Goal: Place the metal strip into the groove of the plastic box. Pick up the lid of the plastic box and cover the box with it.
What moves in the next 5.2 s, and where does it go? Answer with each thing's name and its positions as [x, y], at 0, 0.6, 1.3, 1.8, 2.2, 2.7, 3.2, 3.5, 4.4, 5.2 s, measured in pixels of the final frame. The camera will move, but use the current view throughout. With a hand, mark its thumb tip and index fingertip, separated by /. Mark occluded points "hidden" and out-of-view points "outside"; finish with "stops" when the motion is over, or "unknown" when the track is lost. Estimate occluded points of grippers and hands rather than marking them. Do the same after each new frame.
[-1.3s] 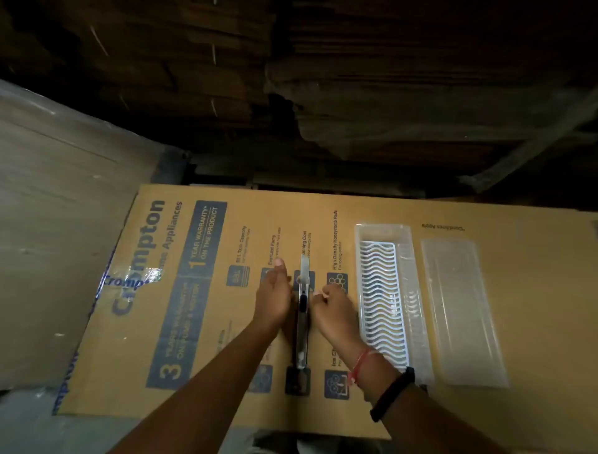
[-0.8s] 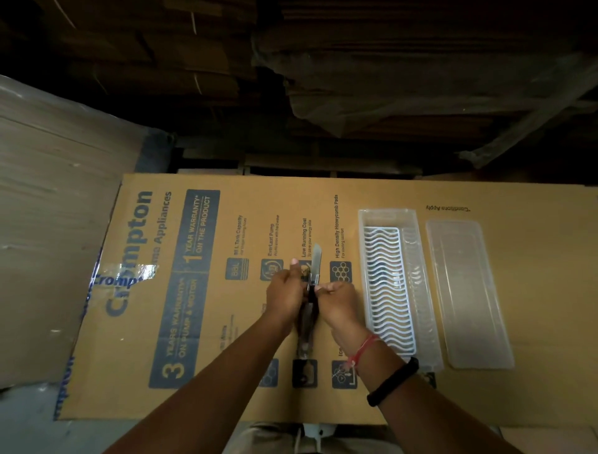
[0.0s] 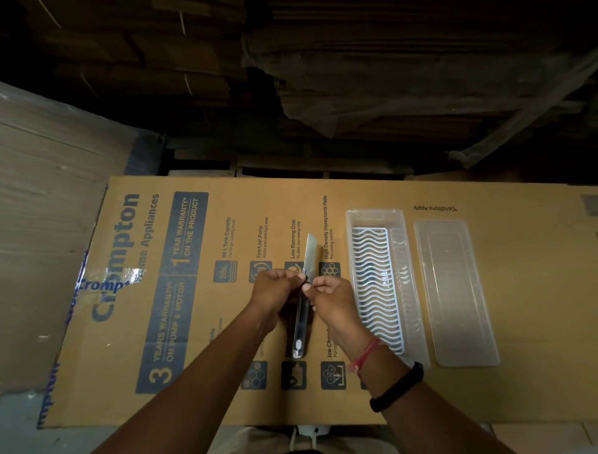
metal drawer slide strip: [305, 296] [321, 261] [360, 266] [378, 272] [376, 279] [379, 287] [372, 285] [369, 289] stops
translucent plastic lid: [455, 290] [455, 290] [455, 290] [455, 290] [455, 290] [455, 290] [455, 290] [455, 290] [455, 289] [404, 286]
left hand: [302, 279]/[302, 281] [314, 221]/[318, 229] [365, 255]/[360, 245] [381, 269]/[373, 262] [381, 273]/[377, 261] [380, 286]/[382, 270] [378, 270]/[377, 246] [375, 272]/[373, 250] [367, 274]/[363, 250] [348, 270]/[356, 264]
right hand: [304, 285]/[308, 283] [323, 283]/[325, 274] [367, 285]/[372, 281] [379, 288]/[386, 285] [386, 287]/[389, 305] [377, 305]/[384, 301] [389, 298]/[382, 302] [387, 301]/[378, 303] [420, 309]/[461, 277] [369, 304]/[419, 262]

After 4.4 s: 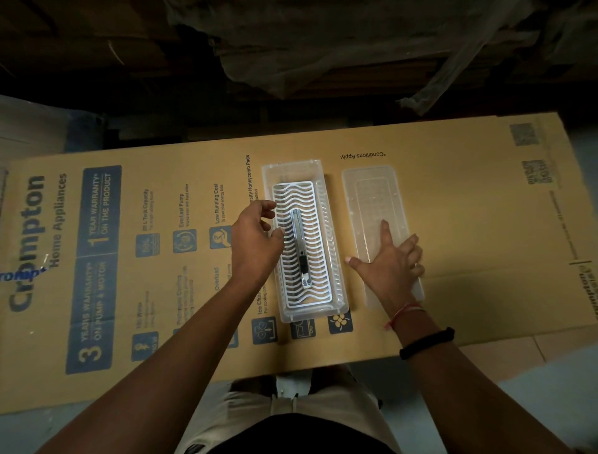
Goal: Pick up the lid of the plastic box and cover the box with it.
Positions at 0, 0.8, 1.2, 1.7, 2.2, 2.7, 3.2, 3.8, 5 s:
translucent plastic lid: [381, 234] [314, 235] [306, 237] [303, 239] [301, 237] [302, 237] [302, 237] [301, 231] [299, 228]
left hand: [280, 228]/[275, 205] [259, 227]/[271, 220] [274, 223]/[268, 216] [276, 227]/[266, 219] [274, 226]/[269, 228] [273, 225]/[268, 230] [268, 182]/[265, 195] [269, 156]/[266, 164] [272, 278]/[286, 300]
right hand: [347, 258]/[387, 222] [280, 258]/[328, 210] [272, 258]/[319, 213] [266, 260]/[316, 217] [313, 273]/[328, 258] [337, 299]/[339, 300] [313, 177]/[312, 193] [313, 154]/[315, 162] [326, 286]/[335, 295]

